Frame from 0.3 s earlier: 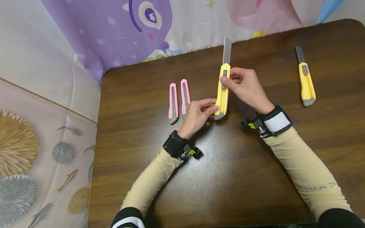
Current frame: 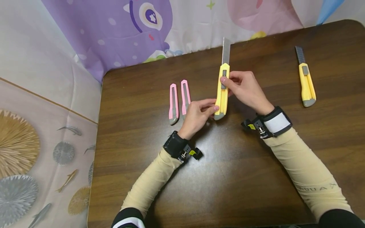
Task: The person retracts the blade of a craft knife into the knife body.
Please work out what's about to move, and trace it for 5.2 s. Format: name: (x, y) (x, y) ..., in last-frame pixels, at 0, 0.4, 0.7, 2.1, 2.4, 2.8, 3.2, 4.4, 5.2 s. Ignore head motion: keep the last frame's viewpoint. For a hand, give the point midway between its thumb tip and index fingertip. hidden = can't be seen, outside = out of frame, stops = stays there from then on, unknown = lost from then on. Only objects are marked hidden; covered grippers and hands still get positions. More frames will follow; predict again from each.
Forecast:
right hand: (217, 82) (218, 82) (218, 82) (215, 84) (216, 84) (216, 85) (216, 87) (214, 87) (213, 89)

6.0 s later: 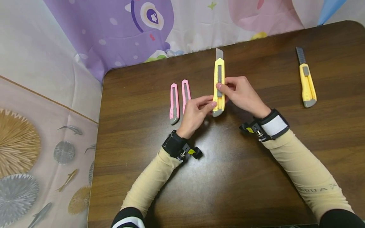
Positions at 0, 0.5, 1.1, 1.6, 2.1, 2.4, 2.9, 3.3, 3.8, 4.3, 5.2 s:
yellow craft knife: (219, 87) (222, 83) (221, 83) (219, 81) (219, 81) (219, 81) (219, 81) (217, 79) stops

